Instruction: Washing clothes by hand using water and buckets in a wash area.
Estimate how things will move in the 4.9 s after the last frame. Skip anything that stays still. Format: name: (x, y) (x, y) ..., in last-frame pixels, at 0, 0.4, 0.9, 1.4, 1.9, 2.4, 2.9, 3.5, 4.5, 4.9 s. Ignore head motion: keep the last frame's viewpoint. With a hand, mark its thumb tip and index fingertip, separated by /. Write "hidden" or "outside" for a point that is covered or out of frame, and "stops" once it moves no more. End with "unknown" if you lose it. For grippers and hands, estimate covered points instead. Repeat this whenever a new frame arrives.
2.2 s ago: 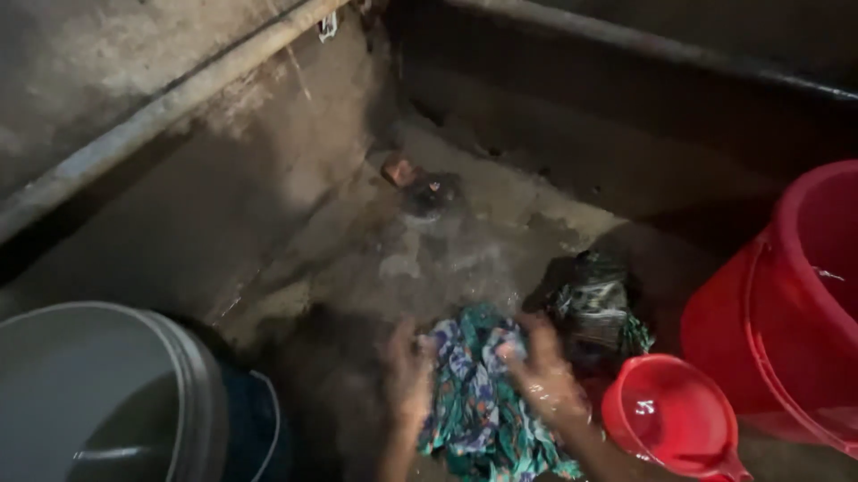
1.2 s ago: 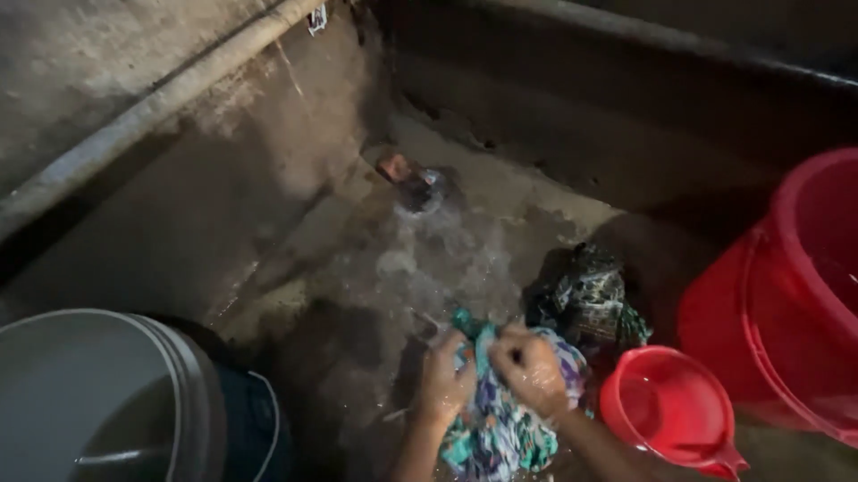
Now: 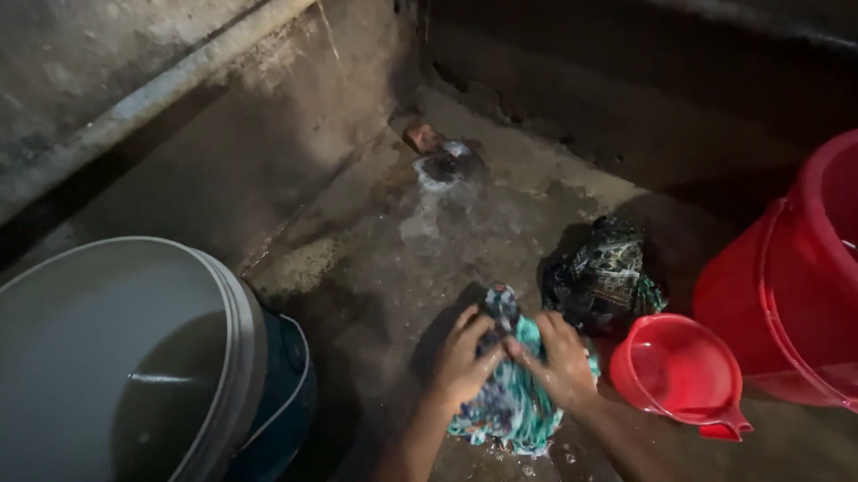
teal floral garment: (516, 386) (529, 401) (519, 383) (516, 349) (514, 372) (525, 380) (522, 370) (513, 370) (524, 373) (529, 379)
left hand: (503, 345)/(491, 328) (518, 366)/(509, 351) (488, 315)/(479, 325) (505, 329)/(491, 316) (490, 308)/(478, 298) (511, 336)/(504, 343) (489, 291)/(486, 313) (481, 307)/(467, 303) (510, 332)/(501, 337) (492, 302)/(485, 310)
right hand: (510, 345)/(532, 315) (533, 398)/(542, 371) (512, 314)/(523, 328) (528, 312)/(533, 303) (498, 309)/(506, 293) (524, 357)/(522, 350) (517, 294)/(521, 307) (531, 299)/(533, 284) (528, 337)/(525, 333) (508, 303)/(510, 304)

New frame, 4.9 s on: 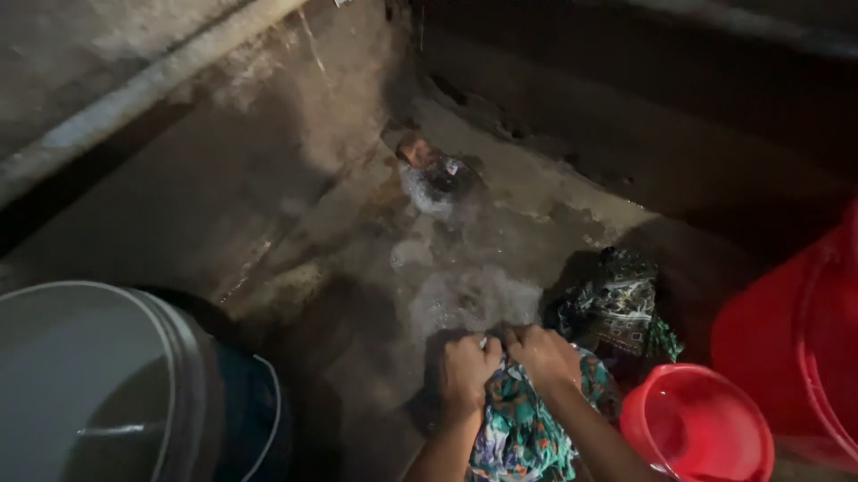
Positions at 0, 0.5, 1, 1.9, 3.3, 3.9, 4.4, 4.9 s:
teal floral garment: (530, 415) (515, 385) (498, 378) (513, 402) (514, 423) (503, 404) (515, 419) (520, 413)
left hand: (491, 333)/(482, 340) (494, 325)/(485, 338) (451, 303)/(430, 288) (488, 366)/(477, 361) (507, 352)/(484, 351) (462, 328)/(447, 325) (495, 376)/(485, 353) (491, 365)/(489, 362)
right hand: (508, 336)/(510, 335) (521, 322)/(530, 333) (505, 301)/(518, 285) (516, 363)/(517, 362) (508, 358)/(518, 353) (516, 317)/(521, 319) (502, 376)/(507, 348) (517, 384)/(517, 365)

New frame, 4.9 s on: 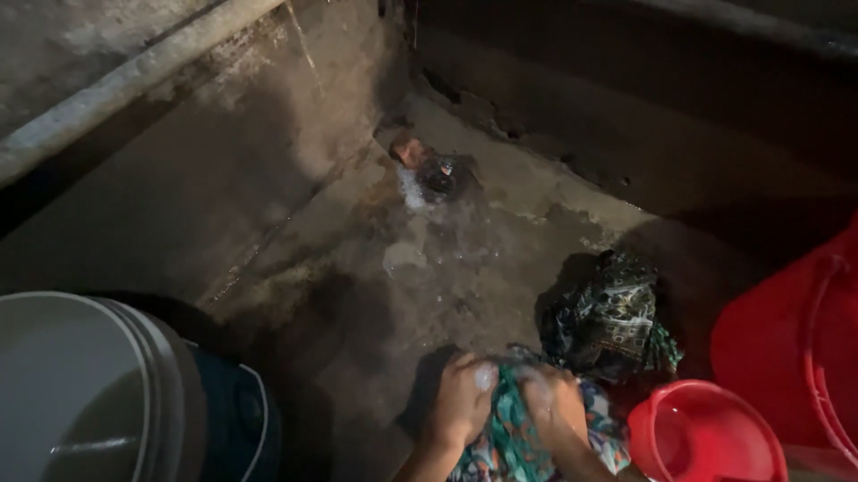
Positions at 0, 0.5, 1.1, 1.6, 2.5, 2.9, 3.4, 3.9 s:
teal floral garment: (523, 423) (518, 422) (517, 405) (517, 408) (522, 411) (522, 411) hidden hidden
red plastic mug: (705, 435) (705, 435) (705, 435) (686, 432) (568, 290) (611, 276) outside hidden
left hand: (493, 373)/(491, 370) (483, 341)/(477, 350) (480, 339)/(466, 338) (456, 359)/(455, 359) (528, 347)/(523, 341) (559, 292)/(542, 295) outside/(848, 95) unknown
right hand: (520, 394)/(520, 374) (517, 342)/(519, 348) (588, 351)/(569, 323) (671, 364)/(653, 353) (621, 301)/(636, 303) (640, 305)/(669, 307) outside unknown

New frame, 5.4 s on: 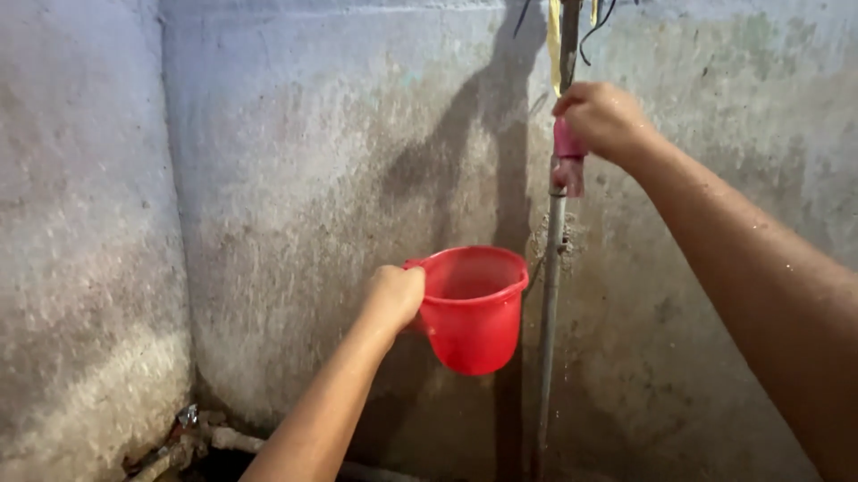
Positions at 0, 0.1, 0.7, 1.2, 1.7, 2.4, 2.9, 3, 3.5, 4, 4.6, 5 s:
red plastic mug: (471, 308) (465, 317) (453, 329) (452, 333) (454, 342) (457, 448) outside outside outside outside outside outside
left hand: (412, 276)/(409, 286) (409, 283)/(412, 298) (397, 301)/(405, 315) (396, 309)/(401, 323) (400, 313)/(401, 323) (407, 413)/(400, 418) outside outside outside outside outside outside
right hand: (563, 121)/(558, 113) (566, 120)/(572, 115) (564, 139)/(568, 123) (558, 145)/(568, 127) (569, 145)/(578, 125) (499, 360)/(503, 341) outside outside outside outside outside outside

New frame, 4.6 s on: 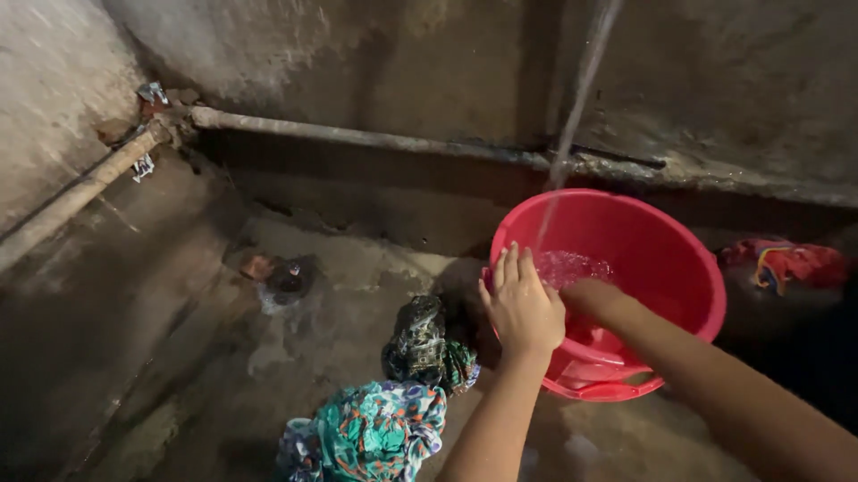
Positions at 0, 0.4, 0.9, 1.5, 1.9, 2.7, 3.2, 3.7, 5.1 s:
teal floral garment: (367, 431) (367, 431) (367, 431) (367, 431) (367, 431) (372, 441) (368, 447) stops
red plastic mug: (590, 328) (589, 330) (579, 306) (501, 270) (389, 355) (369, 344) (344, 361) (504, 262) (586, 291)
left hand: (542, 285)/(524, 250) (542, 288)/(523, 253) (540, 300)/(524, 272) (408, 345)/(412, 335) (396, 401)/(379, 375) (402, 426)/(364, 388) (399, 399)/(379, 394) (436, 372)/(426, 357) (545, 298)/(503, 259)
right hand: (570, 298)/(570, 308) (560, 312)/(552, 292) (623, 295)/(614, 285) (555, 252)/(540, 231) (435, 328)/(423, 296) (397, 351)/(377, 311) (386, 410)/(358, 361) (547, 253)/(559, 223) (618, 288)/(609, 287)

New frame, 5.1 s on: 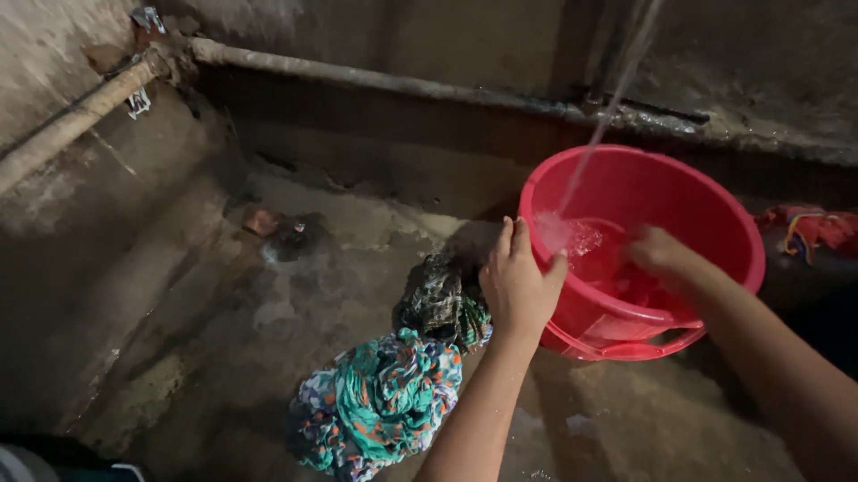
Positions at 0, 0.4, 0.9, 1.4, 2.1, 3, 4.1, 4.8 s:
teal floral garment: (379, 402) (379, 402) (379, 402) (382, 412) (374, 406) (349, 425) (378, 413) (372, 410)
red plastic mug: (594, 257) (626, 227) (458, 288) (423, 310) (514, 366) (477, 385) stops
left hand: (563, 257)/(519, 218) (555, 260)/(519, 229) (413, 315)/(413, 303) (381, 384)/(359, 355) (374, 383)/(348, 356) (270, 371)/(267, 362) (356, 370)/(353, 359) (355, 370)/(346, 370)
right hand: (626, 254)/(617, 254) (694, 207)/(679, 198) (510, 266)/(502, 225) (466, 303)/(458, 256) (530, 343)/(519, 323) (393, 374)/(385, 374) (381, 383)/(387, 368) (393, 365)/(391, 354)

